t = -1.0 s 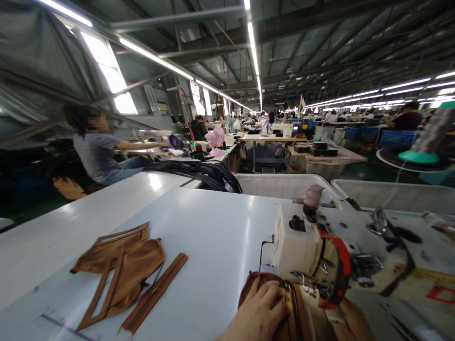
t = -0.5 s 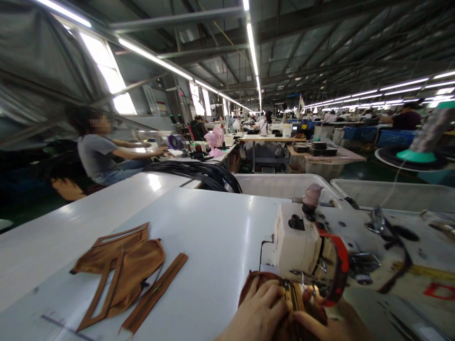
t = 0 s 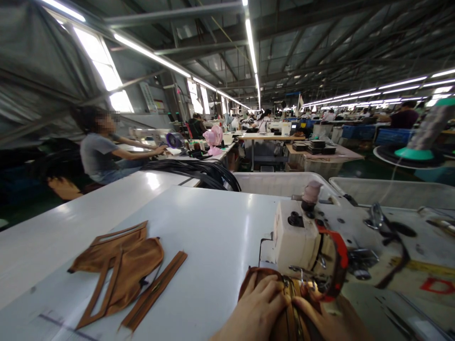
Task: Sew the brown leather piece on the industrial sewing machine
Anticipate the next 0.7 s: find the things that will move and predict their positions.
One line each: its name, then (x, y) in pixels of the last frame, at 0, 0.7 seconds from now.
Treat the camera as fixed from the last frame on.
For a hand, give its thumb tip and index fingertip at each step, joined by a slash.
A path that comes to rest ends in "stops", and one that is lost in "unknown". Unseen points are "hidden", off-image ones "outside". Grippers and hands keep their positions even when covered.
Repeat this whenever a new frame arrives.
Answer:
brown leather piece with zipper: (282, 298) (284, 311)
left hand: (289, 333)/(295, 303) outside/(298, 306)

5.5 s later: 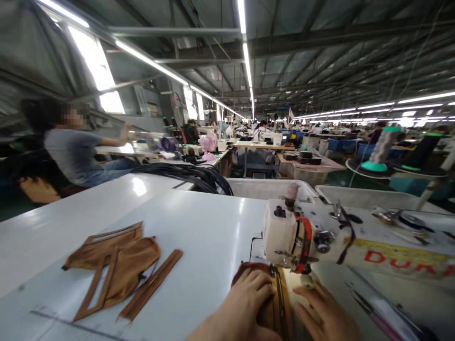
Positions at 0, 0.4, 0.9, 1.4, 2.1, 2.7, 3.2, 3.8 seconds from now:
thread snips: (364, 304) (364, 304) (364, 304) (364, 304) (364, 304) (364, 304) (339, 302) hidden
left hand: outside/(279, 298) (277, 320)/(280, 298) (277, 313)/(280, 298) (277, 311)/(280, 296) (284, 340)/(280, 297) (278, 295)/(280, 302) (278, 298)/(281, 306) (277, 305)/(288, 304)
right hand: (297, 309)/(293, 297) (293, 285)/(287, 288) (284, 298)/(278, 295) (284, 297)/(276, 290) (286, 291)/(278, 285) unknown

